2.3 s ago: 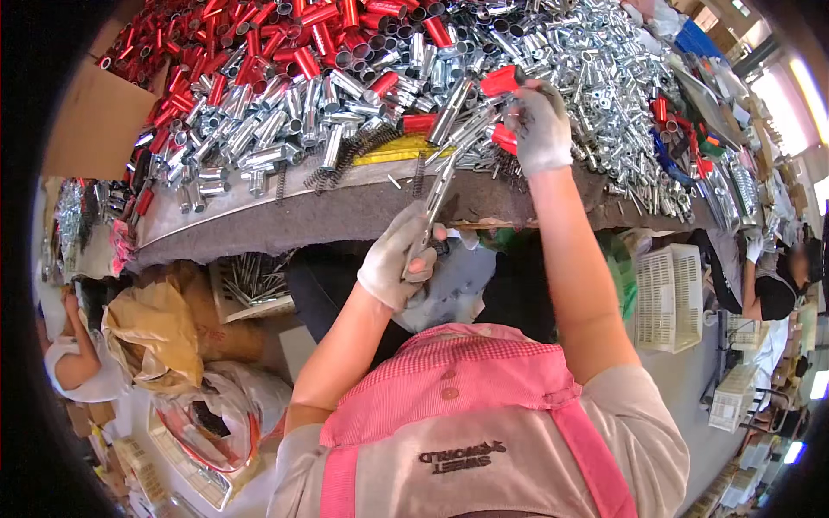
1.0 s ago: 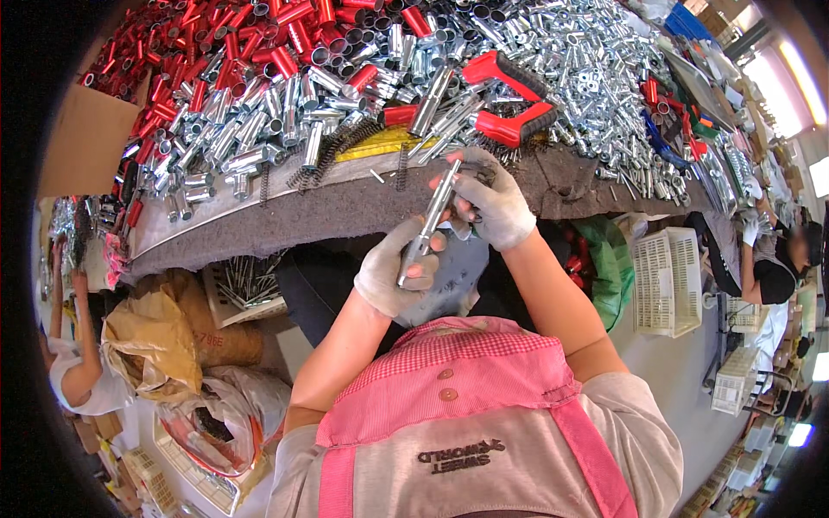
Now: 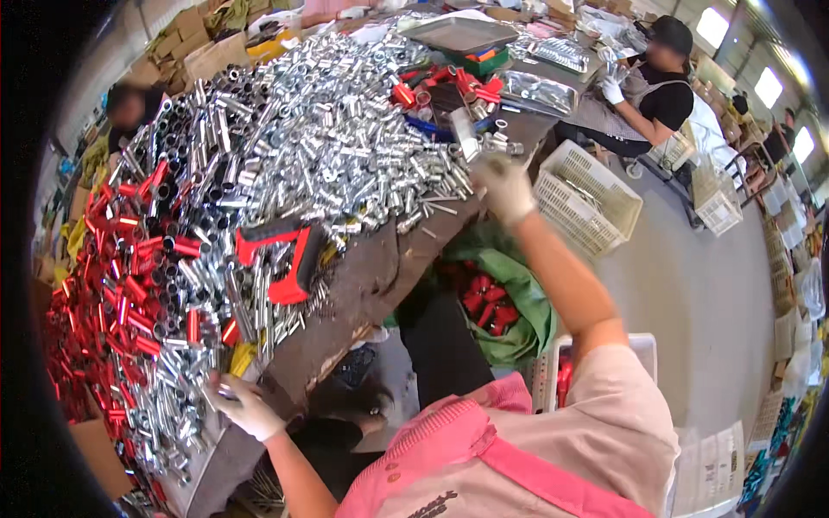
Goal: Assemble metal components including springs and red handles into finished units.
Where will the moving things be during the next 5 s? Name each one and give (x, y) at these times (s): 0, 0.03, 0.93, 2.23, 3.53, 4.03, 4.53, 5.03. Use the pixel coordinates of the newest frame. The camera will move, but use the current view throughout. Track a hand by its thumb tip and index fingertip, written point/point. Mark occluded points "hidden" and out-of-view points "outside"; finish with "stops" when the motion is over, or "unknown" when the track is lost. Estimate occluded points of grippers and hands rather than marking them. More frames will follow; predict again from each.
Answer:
slim steel inner tube: (227, 392) (234, 389) (253, 392) (270, 396) (286, 414) (313, 399) (280, 428) (299, 423)
slotted steel outer barrel: (241, 315) (241, 315) (241, 315) (241, 315) (241, 315) (241, 315) (249, 307) (299, 406)
left hand: (236, 378)/(220, 372) (239, 376)/(224, 369) (228, 394)/(221, 387) (250, 405)/(251, 392) (271, 408)/(283, 391) (313, 420)/(311, 395) (274, 431)/(283, 420) (297, 424)/(291, 408)
right hand: (466, 182)/(465, 179) (490, 146)/(491, 142) (428, 171)/(429, 157) (264, 319)/(252, 321) (292, 376)/(279, 321) (289, 342)/(289, 334) (252, 287)/(235, 299) (308, 388)/(276, 398)

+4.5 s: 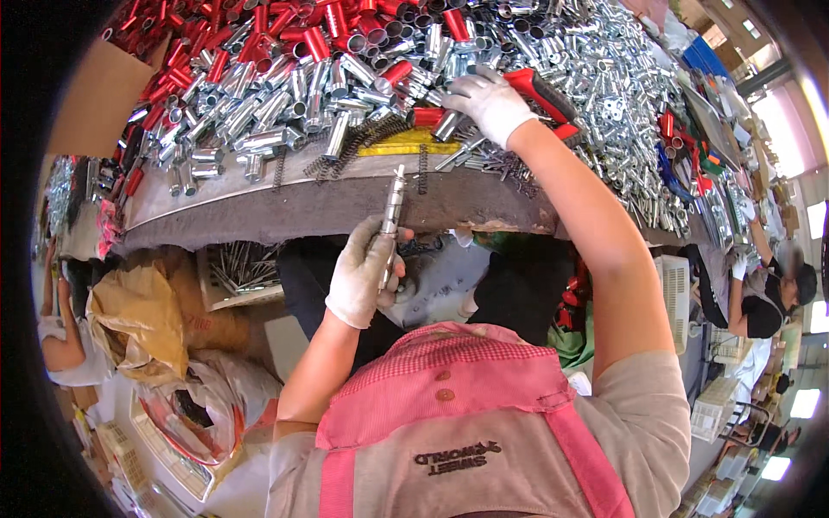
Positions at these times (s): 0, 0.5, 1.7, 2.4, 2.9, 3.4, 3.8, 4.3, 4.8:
slim steel inner tube: (389, 233) (421, 246) hidden hidden hidden hidden hidden hidden hidden
slotted steel outer barrel: (452, 117) (446, 233) (359, 242) (399, 231) (379, 237) (434, 232) (411, 269) hidden hidden
red metal sleeve: (427, 117) (427, 117) (427, 117) (427, 117) (423, 115) (481, 204) (443, 257) (397, 230) (458, 256)
dark coil spring: hidden hidden hidden hidden hidden hidden hidden (479, 149) (507, 230)
left hand: (383, 231)/(396, 229) (425, 245)/(423, 227) (337, 239)/(358, 240) (394, 254)/(396, 220) (368, 236)/(378, 219) (428, 258)/(425, 243) (436, 284)/(425, 234) (418, 261)/(399, 228) (472, 286)/(467, 245)
right hand: (473, 107)/(445, 99) (476, 226)/(446, 206) (408, 169)/(410, 159) (417, 237)/(420, 229) (427, 125)/(422, 98) (499, 220)/(485, 193) (453, 262)/(438, 237) (474, 168)/(469, 138) (499, 240)/(498, 229)

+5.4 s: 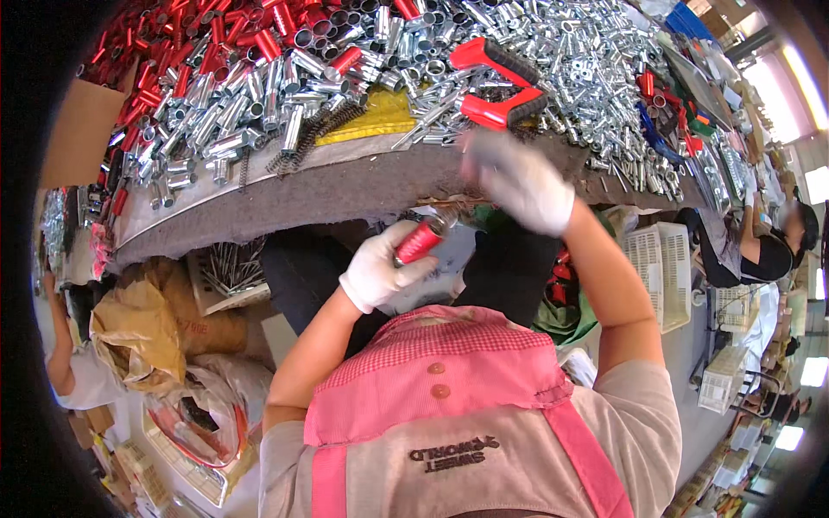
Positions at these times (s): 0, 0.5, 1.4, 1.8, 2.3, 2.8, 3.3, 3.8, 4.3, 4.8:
slotted steel outer barrel: hidden hidden hidden hidden hidden hidden hidden hidden (280, 172) (300, 170)
red metal sleeve: (418, 242) (380, 258) (418, 320) (394, 307) (393, 267) (364, 278) (402, 323) (406, 321) (354, 207) (364, 208)
red and black pistol-grip handle: (503, 110) (514, 183) (472, 301) (457, 296) (456, 260) (421, 253) (443, 292) (458, 301) (428, 238) (429, 241)
dark coil spring: (443, 219) (409, 229) hidden hidden hidden hidden hidden hidden hidden hidden
left hand: (433, 266)/(427, 242) (394, 276)/(386, 255) (416, 343)/(421, 323) (385, 327)/(389, 305) (383, 286)/(381, 261) (375, 297)/(368, 278) (405, 357)/(402, 348) (409, 346)/(405, 332) (282, 165)/(183, 151) (278, 129)/(307, 114)
right hand: (491, 191)/(466, 153) (508, 207)/(500, 176) (480, 303)/(463, 291) (468, 298)/(449, 281) (462, 279)/(444, 251) (441, 271)/(420, 234) (461, 282)/(446, 277) (471, 294)/(454, 284) (405, 269)/(401, 216) (411, 257)/(401, 222)

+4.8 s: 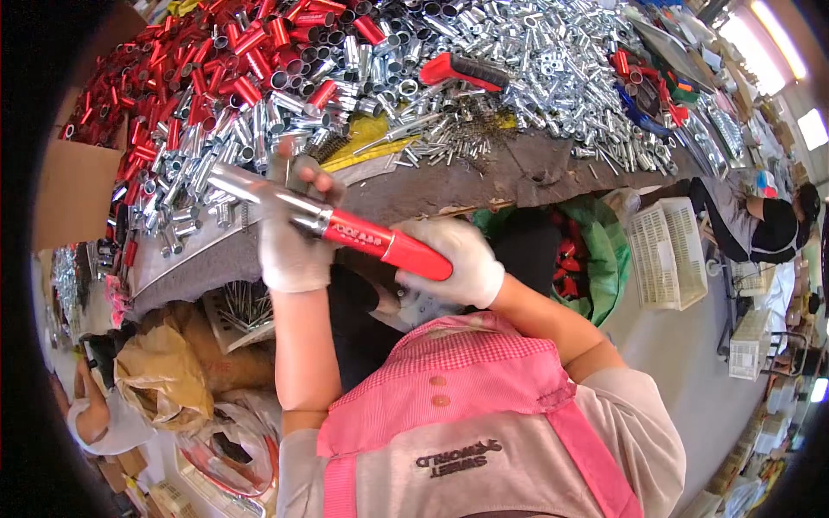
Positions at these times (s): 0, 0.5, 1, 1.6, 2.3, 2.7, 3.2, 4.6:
slotted steel outer barrel: (293, 207) (334, 210) (359, 191) (450, 238) (381, 247) (396, 240) (419, 257) (399, 264)
red metal sleeve: (356, 234) (393, 242) (385, 238) hidden hidden hidden hidden hidden
red and black pistol-grip handle: (421, 256) (458, 300) (422, 292) (367, 292) (343, 324) (358, 324) (322, 308) (308, 327)
stepped steel nozzle insert: hidden hidden hidden (489, 207) (391, 204) (411, 193) hidden hidden
shiny steel end cap: hidden hidden hidden hidden (416, 76) (438, 106) (441, 229) (435, 221)
left hand: (265, 172)/(290, 154) (316, 187)/(338, 184) (338, 183)/(372, 174) (441, 260)/(447, 234) (374, 266)/(389, 247) (389, 257)/(406, 242) (415, 275)/(425, 253) (414, 268)/(412, 252)
right hand: (409, 274)/(396, 241) (451, 265)/(415, 266) (547, 190)/(543, 165) (498, 212)/(486, 196) (413, 79)/(409, 68) (459, 91)/(427, 75) (461, 230)/(428, 209) (423, 220)/(421, 181)

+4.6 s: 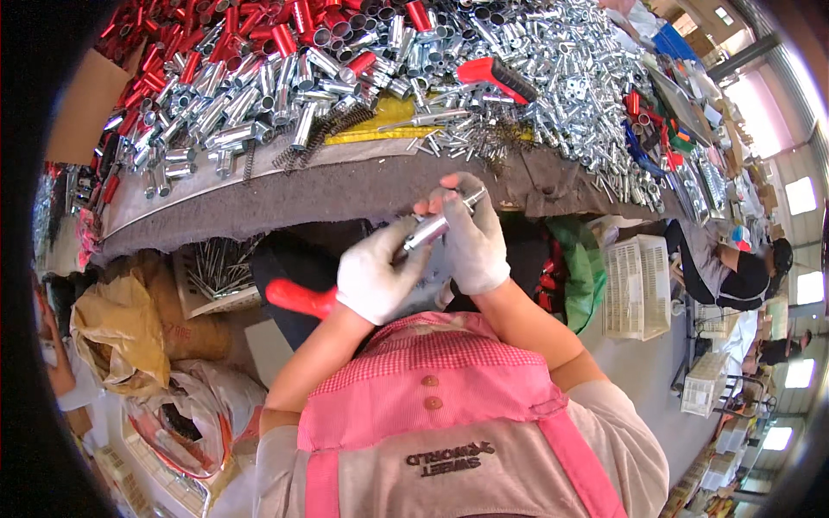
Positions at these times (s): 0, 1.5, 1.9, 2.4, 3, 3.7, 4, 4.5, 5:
slotted steel outer barrel: (408, 246) hidden hidden hidden hidden (587, 421) (576, 479) (525, 451) (530, 449)
red metal sleeve: hidden hidden hidden hidden hidden (615, 412) (579, 498) (545, 482) (517, 466)
red and black pistol-grip handle: (301, 298) (422, 305) (377, 293) hidden hidden (649, 391) outside (501, 490) (497, 483)
shiny steel end cap: (453, 210) hidden hidden hidden hidden hidden (573, 461) (538, 438) (541, 435)
left hand: (425, 252)/(422, 237) (402, 286)/(404, 287) (369, 284)/(368, 285) (399, 261)/(393, 266) (378, 259)/(381, 248) (578, 300)/(588, 287) (457, 215)/(457, 202) (403, 215)/(399, 206) (390, 215)/(389, 210)
right hand: (446, 205)/(444, 169) (428, 314)/(424, 295) (384, 300)/(391, 291) (404, 302)/(407, 294) (395, 294)/(399, 281) (587, 409)/(594, 404) (576, 486)/(573, 481) (511, 455)/(511, 461) (499, 489)/(501, 489)

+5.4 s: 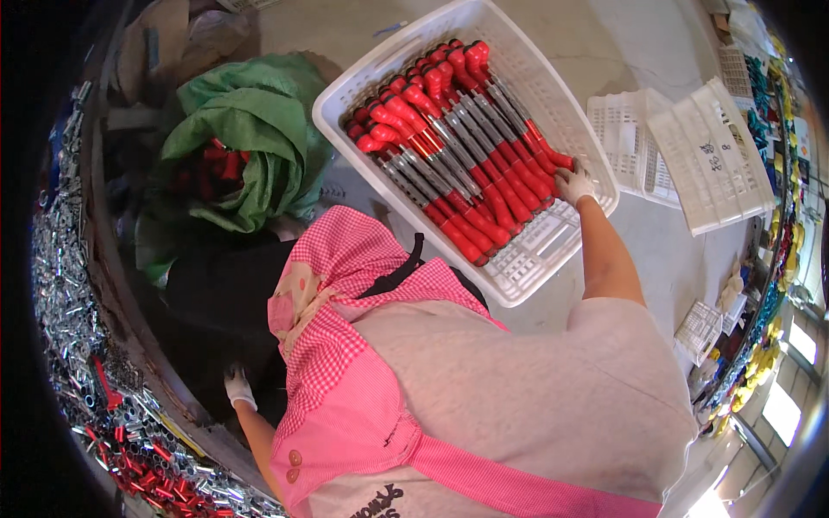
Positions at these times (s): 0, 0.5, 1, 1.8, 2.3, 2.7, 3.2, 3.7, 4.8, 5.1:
left hand: (237, 363)/(236, 359) (230, 375)/(223, 369) (252, 377)/(247, 378) (283, 508)/outside (283, 485)/(275, 500) outside outside outside outside unknown
right hand: (555, 180)/(558, 166) (542, 198)/(538, 181) (517, 248)/(492, 226) (118, 325)/(121, 328) (182, 485)/(181, 481) outside outside outside outside outside

